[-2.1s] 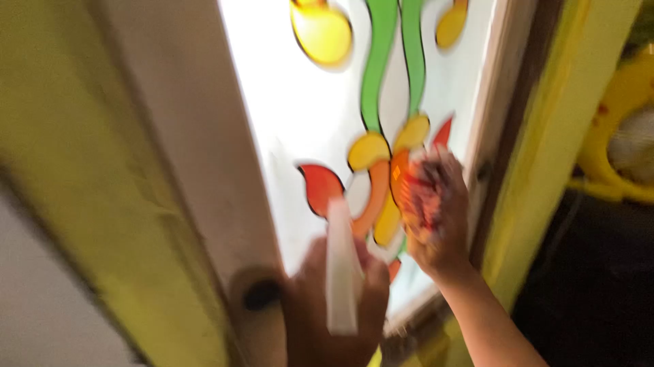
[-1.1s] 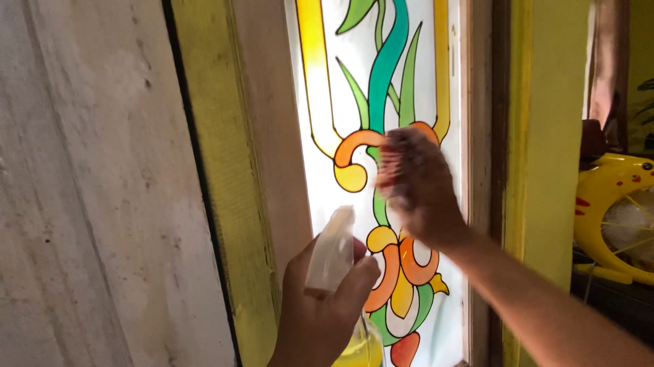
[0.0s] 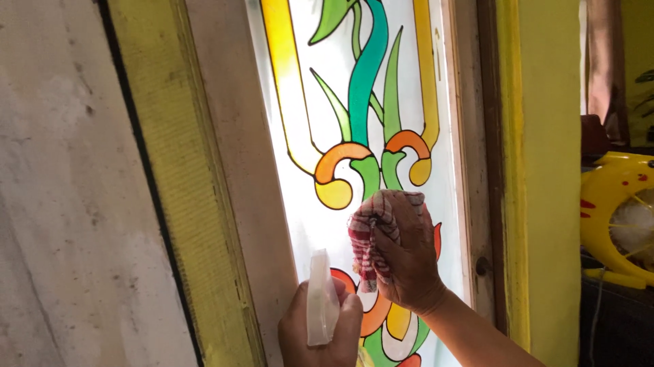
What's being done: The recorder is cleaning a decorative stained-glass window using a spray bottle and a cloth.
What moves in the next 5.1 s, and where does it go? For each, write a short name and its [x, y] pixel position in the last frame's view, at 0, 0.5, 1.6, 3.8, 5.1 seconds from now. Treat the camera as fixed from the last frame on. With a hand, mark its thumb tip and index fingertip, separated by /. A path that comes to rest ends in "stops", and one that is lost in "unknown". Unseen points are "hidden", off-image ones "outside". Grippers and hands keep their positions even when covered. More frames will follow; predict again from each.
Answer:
red and white checked cloth: [376, 232] [372, 237] [385, 153] [321, 112] [363, 134]
wood-framed stained-glass window: [379, 163] [376, 164] [360, 164] [365, 161] [368, 158]
left hand: [350, 299]/[337, 284] [340, 293]/[334, 288] [332, 287]/[319, 269] [355, 307]/[340, 302] unknown
right hand: [364, 250]/[360, 220] [355, 254]/[352, 228] [362, 160]/[370, 150] [301, 134]/[305, 124] [346, 168]/[340, 135]

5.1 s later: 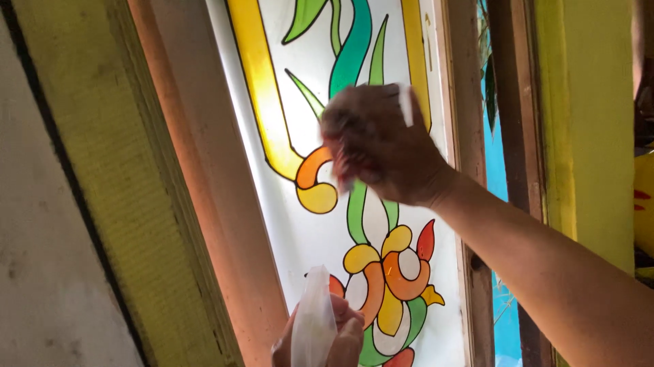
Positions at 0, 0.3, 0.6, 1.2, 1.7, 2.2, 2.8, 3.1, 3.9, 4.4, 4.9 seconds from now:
spray bottle with yellow liquid: hidden [319, 334] [300, 341] [289, 320] [251, 314] [287, 337] [286, 346] [286, 316] [295, 306] [302, 326] [300, 335]
red and white checked cloth: [353, 133] [398, 134] [398, 160] [410, 202] [351, 248] [411, 170] [411, 202] [397, 80] [417, 60] [330, 185] [417, 241]
wood-framed stained-glass window: [363, 158] [366, 169] [363, 187] [363, 173] [364, 176] [367, 182] [367, 186] [370, 173] [374, 175] [365, 177] [363, 187]
right hand: [336, 173]/[327, 136] [377, 175]/[377, 121] [378, 204]/[377, 141] [397, 237]/[386, 199] [343, 284]/[331, 249] [383, 196]/[382, 164] [391, 228]/[383, 203] [365, 105]/[373, 86] [377, 93]/[384, 80] [313, 244]/[294, 208] [400, 243]/[404, 232]

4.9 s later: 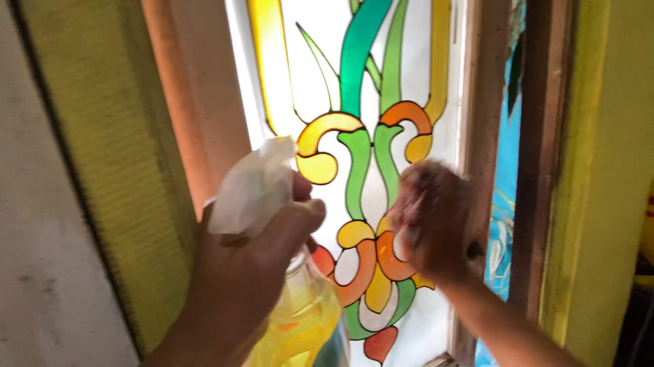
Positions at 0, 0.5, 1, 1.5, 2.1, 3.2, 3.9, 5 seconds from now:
spray bottle with yellow liquid: [288, 265] [283, 289] [291, 307] [214, 266] [181, 287] [247, 259] [281, 279] [350, 295]
red and white checked cloth: [419, 199] [422, 208] [413, 241] [424, 244] [406, 246] [420, 226] [414, 262] [393, 286]
wood-framed stained-glass window: [371, 138] [363, 147] [368, 151] [370, 143] [371, 137] [366, 135] [361, 143] [378, 133]
left hand: [318, 206]/[312, 201] [312, 210]/[307, 202] [326, 204]/[320, 199] [245, 143]/[248, 127] [195, 205]/[216, 184] [253, 146]/[252, 118] [311, 169]/[283, 143] [330, 215]/[285, 203]
right hand: [401, 199]/[407, 189] [398, 234]/[404, 218] [393, 265]/[397, 223] [399, 263]/[407, 224] [378, 273]/[392, 227] [398, 247]/[409, 205] [397, 287]/[402, 266] [388, 306]/[373, 280]

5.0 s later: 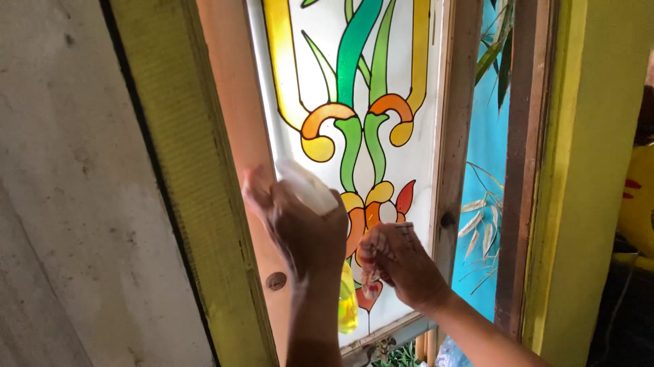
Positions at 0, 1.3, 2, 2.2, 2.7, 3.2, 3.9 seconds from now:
spray bottle with yellow liquid: [337, 255] [303, 312] [289, 299] [292, 294] [295, 292] [297, 286] [313, 297]
red and white checked cloth: [378, 255] [411, 196] [397, 182] [395, 153] [356, 224] [382, 171] [371, 195]
wood-framed stained-glass window: [363, 124] [364, 132] [353, 136] [353, 134] [361, 132] [353, 134] [360, 133]
left hand: [322, 192]/[285, 181] [312, 297]/[296, 294] [294, 286]/[275, 290] [297, 278]/[270, 281] [307, 281]/[266, 274] [303, 272]/[283, 273] [331, 287]/[322, 267]
right hand: [374, 272]/[361, 250] [389, 214]/[400, 181] [384, 197]/[383, 179] [383, 170]/[384, 145] [349, 250]/[337, 222] [359, 188]/[372, 161] [362, 215]/[359, 176]

